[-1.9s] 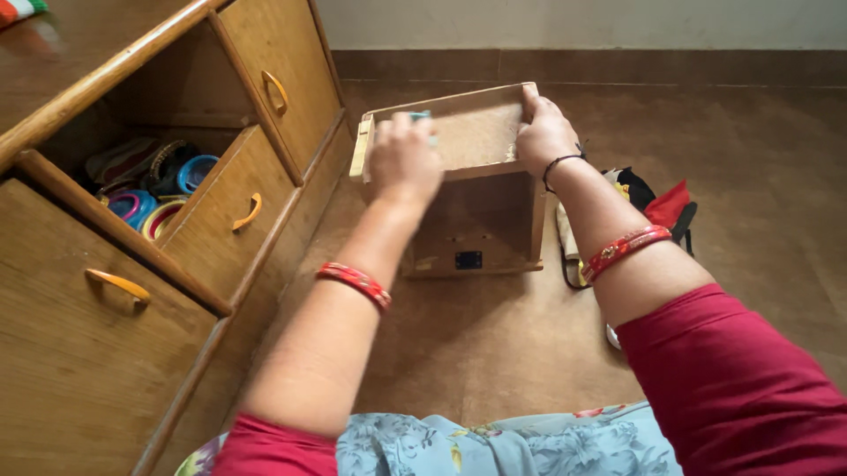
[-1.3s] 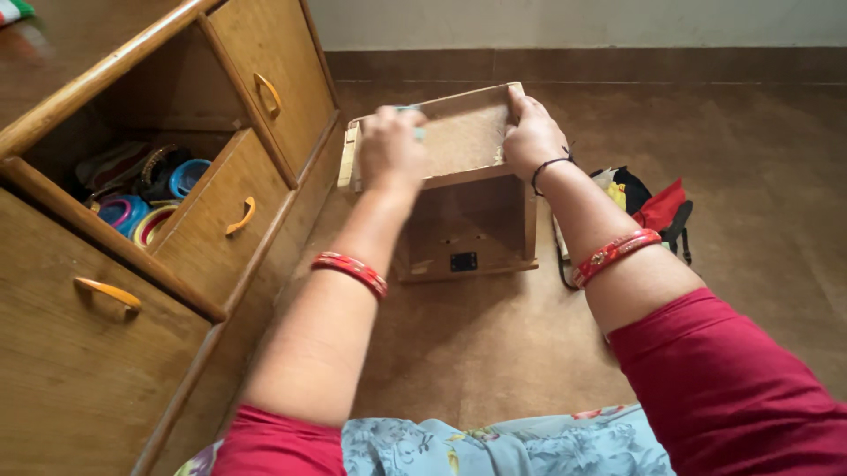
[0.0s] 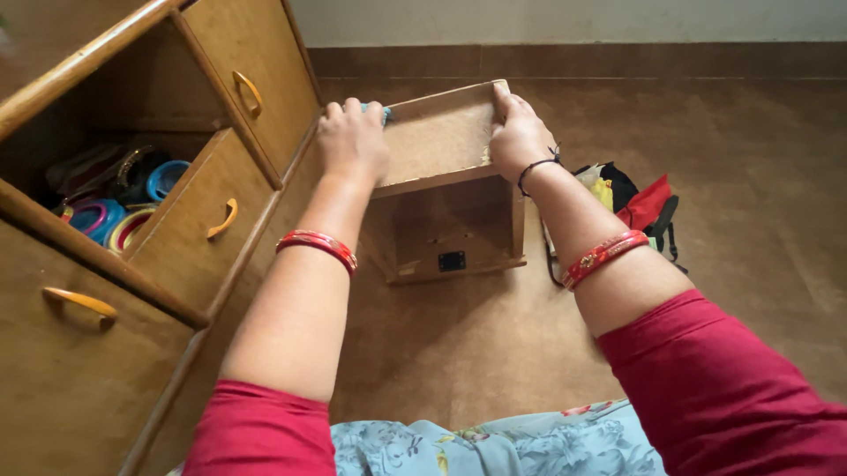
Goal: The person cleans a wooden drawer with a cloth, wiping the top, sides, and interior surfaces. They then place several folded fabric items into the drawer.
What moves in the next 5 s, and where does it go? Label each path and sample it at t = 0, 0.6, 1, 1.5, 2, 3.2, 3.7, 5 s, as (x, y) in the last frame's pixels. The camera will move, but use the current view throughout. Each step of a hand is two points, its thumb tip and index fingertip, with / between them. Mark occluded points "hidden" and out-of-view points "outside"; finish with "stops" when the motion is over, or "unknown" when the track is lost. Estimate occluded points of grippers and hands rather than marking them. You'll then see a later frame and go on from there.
wooden drawer: (437, 192) (436, 190) (433, 191) (448, 187) (448, 190) (439, 204) (439, 188) (450, 257)
light blue cleaning cloth: (376, 114) (416, 77) (357, 129) (353, 120) (353, 123) (337, 105) (347, 146) (379, 186)
left hand: (372, 131)/(373, 118) (404, 85)/(411, 71) (353, 148)/(358, 136) (366, 132)/(343, 116) (367, 138)/(344, 120) (368, 114)/(327, 96) (364, 170)/(339, 143) (381, 206)/(378, 185)
right hand: (500, 126)/(501, 85) (501, 123)/(503, 83) (507, 124)/(513, 77) (526, 126)/(528, 85) (476, 160)/(513, 105) (508, 168)/(527, 135) (507, 183)/(521, 156) (511, 214)/(509, 188)

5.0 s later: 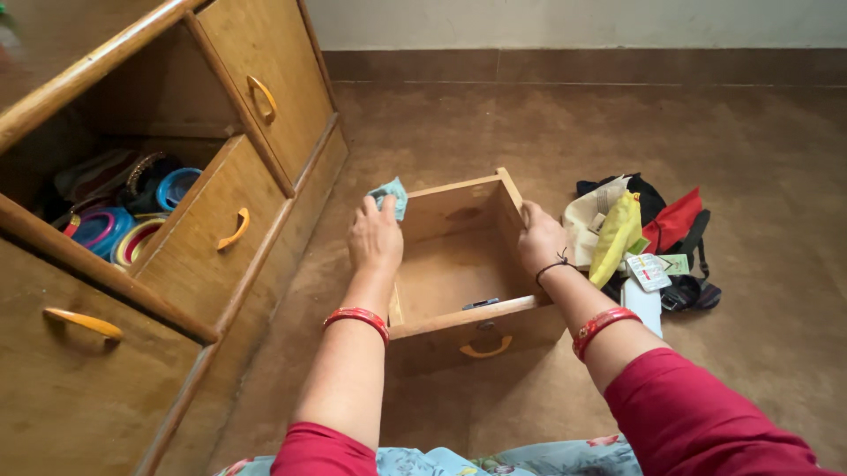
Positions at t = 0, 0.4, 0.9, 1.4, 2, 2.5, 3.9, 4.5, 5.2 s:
light blue cleaning cloth: (390, 198) (379, 209) (429, 217) (454, 235) (421, 242) (451, 236) (398, 251) (429, 236) hidden
left hand: (393, 219)/(389, 197) (390, 230)/(382, 207) (423, 232)/(429, 213) (472, 272)/(462, 233) (448, 264)/(446, 256) (452, 259)/(455, 248) (429, 270)/(429, 258) (424, 267)/(429, 265) (480, 258)/(481, 258)
right hand: (526, 227)/(524, 200) (526, 242)/(534, 231) (516, 240)/(513, 203) (497, 255)/(493, 224) (489, 258)/(469, 230) (491, 269)/(473, 228) (492, 255)/(480, 214) (486, 257)/(477, 222) (473, 205)/(474, 213)

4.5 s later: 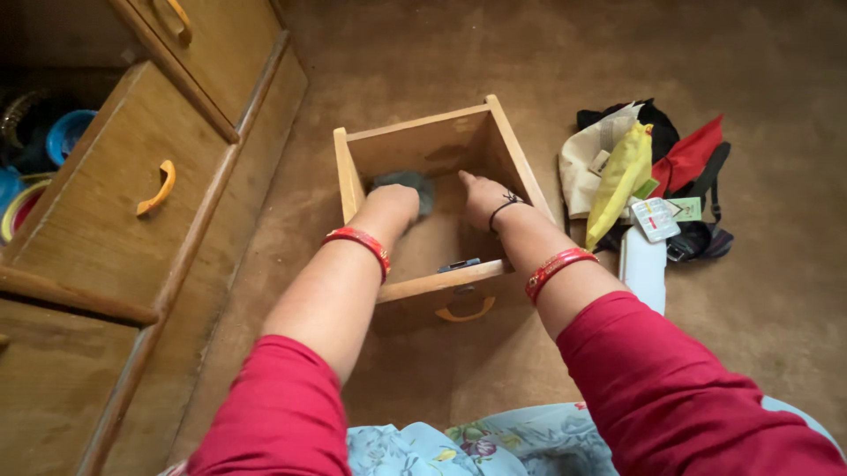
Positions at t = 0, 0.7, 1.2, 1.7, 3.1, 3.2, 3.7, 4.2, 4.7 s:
light blue cleaning cloth: (406, 188) hidden hidden (426, 229) (429, 97) (399, 95) (447, 129) (438, 138) (418, 165)
left hand: (401, 224)/(407, 221) (465, 211)/(467, 211) (442, 191)/(443, 187) (426, 221)/(431, 206) (431, 122)/(433, 115) (415, 124)/(412, 121) (439, 159)/(443, 152) (446, 173)/(456, 156) (431, 188)/(433, 181)
right hand: (472, 211)/(463, 170) (455, 150)/(458, 160) (460, 157)/(460, 156) (448, 225)/(438, 171) (478, 162)/(477, 135) (478, 162)/(476, 135) (474, 161)/(472, 149) (472, 161)/(471, 118) (469, 170)/(458, 121)

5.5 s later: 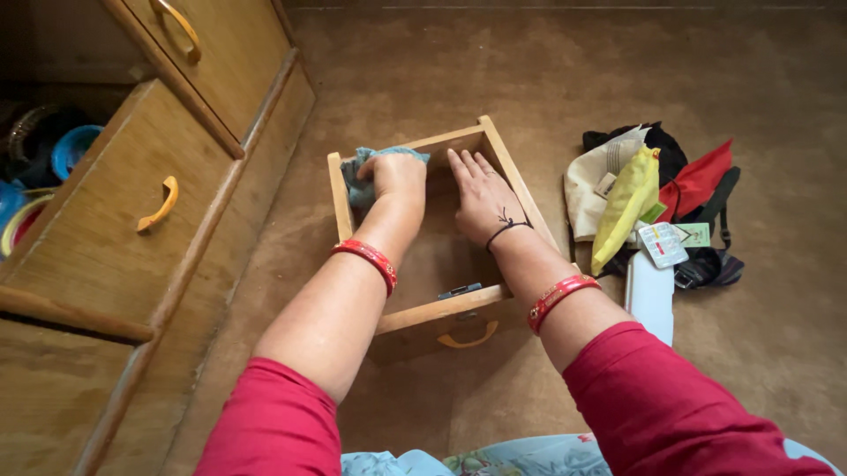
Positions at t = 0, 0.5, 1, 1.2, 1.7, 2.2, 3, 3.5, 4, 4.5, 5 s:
light blue cleaning cloth: (371, 172) (378, 178) (376, 191) (368, 189) (369, 194) (388, 262) (391, 283) (395, 274) (453, 271) hidden hidden
left hand: (402, 176)/(395, 174) (401, 192)/(395, 187) (401, 203)/(399, 197) (403, 192)/(400, 187) (397, 210)/(393, 204) (375, 249)/(374, 243) (391, 257)/(392, 243) (395, 252)/(393, 252) (456, 266)/(459, 257) (431, 237)/(422, 248) (425, 263)/(421, 266)
right hand: (468, 206)/(454, 150) (467, 214)/(446, 158) (464, 216)/(450, 159) (460, 216)/(449, 161) (462, 215)/(452, 165) (457, 203)/(447, 158) (452, 192)/(459, 148) (448, 212)/(468, 186) (463, 244)/(468, 237) (471, 216)/(488, 226) (473, 214)/(482, 219)

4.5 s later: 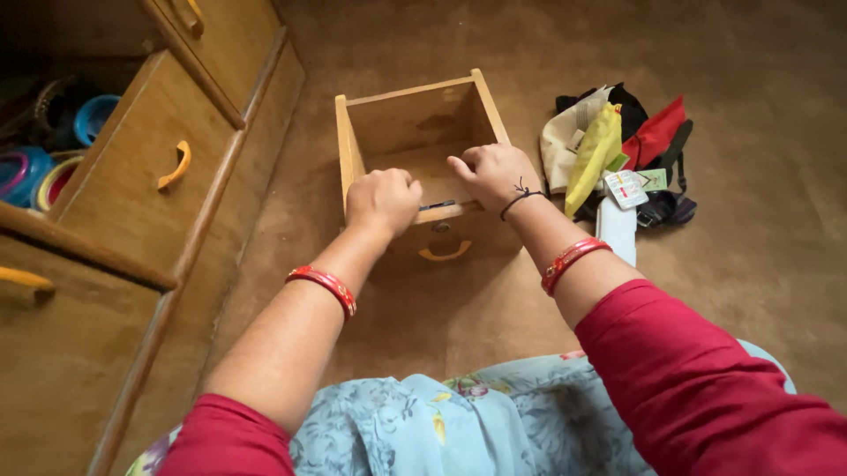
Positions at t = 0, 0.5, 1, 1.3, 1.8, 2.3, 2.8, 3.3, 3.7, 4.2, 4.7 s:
wooden drawer: (426, 173) (422, 169) (421, 169) (421, 169) (420, 170) (417, 170) (416, 168) (416, 169) (418, 166) (412, 164) (387, 167)
light blue cleaning cloth: hidden hidden hidden hidden hidden hidden hidden (419, 204) (480, 193) (489, 182) (415, 184)
left hand: (416, 181)/(409, 194) (412, 212)/(409, 216) (465, 199)/(462, 203) (498, 181)/(496, 186) (463, 199)/(456, 194) (427, 218)/(418, 219) (472, 197)/(467, 198) (437, 186)/(431, 197) (495, 144)/(502, 160) (489, 182)/(475, 189) (407, 157)/(405, 165)
right hand: (451, 161)/(467, 172) (453, 159)/(462, 166) (468, 134)/(462, 142) (470, 134)/(462, 144) (470, 135)/(463, 146) (485, 119)/(463, 134) (487, 117)/(463, 134) (478, 123)/(464, 139) (495, 113)/(472, 124) (504, 128)/(486, 126) (461, 200)/(451, 168)

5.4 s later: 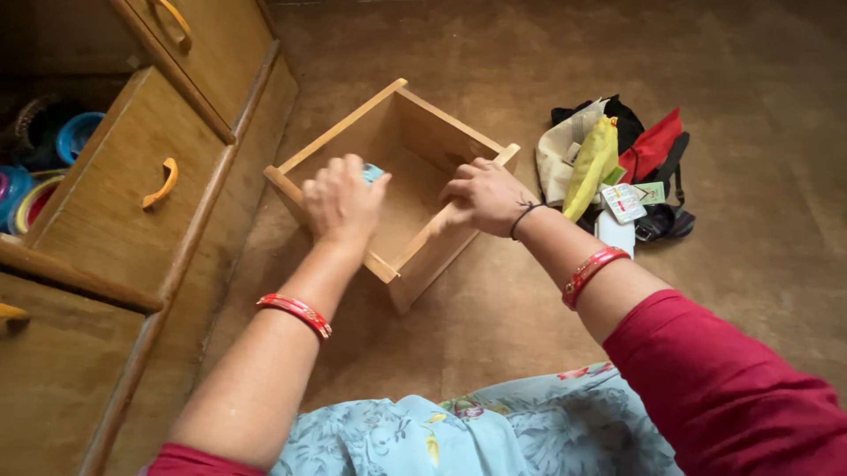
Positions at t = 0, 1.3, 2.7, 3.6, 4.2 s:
wooden drawer: (394, 189) (419, 140) (427, 161) (420, 138) (424, 139)
light blue cleaning cloth: (372, 173) (320, 99) (327, 140) (459, 189) (456, 177)
left hand: (382, 176)/(356, 171) (318, 104)/(288, 40) (309, 148)/(286, 84) (469, 198)/(470, 191) (461, 208)/(458, 204)
right hand: (446, 221)/(442, 201) (498, 130)/(553, 61) (483, 157)/(452, 85) (480, 127)/(460, 29) (462, 135)/(434, 49)

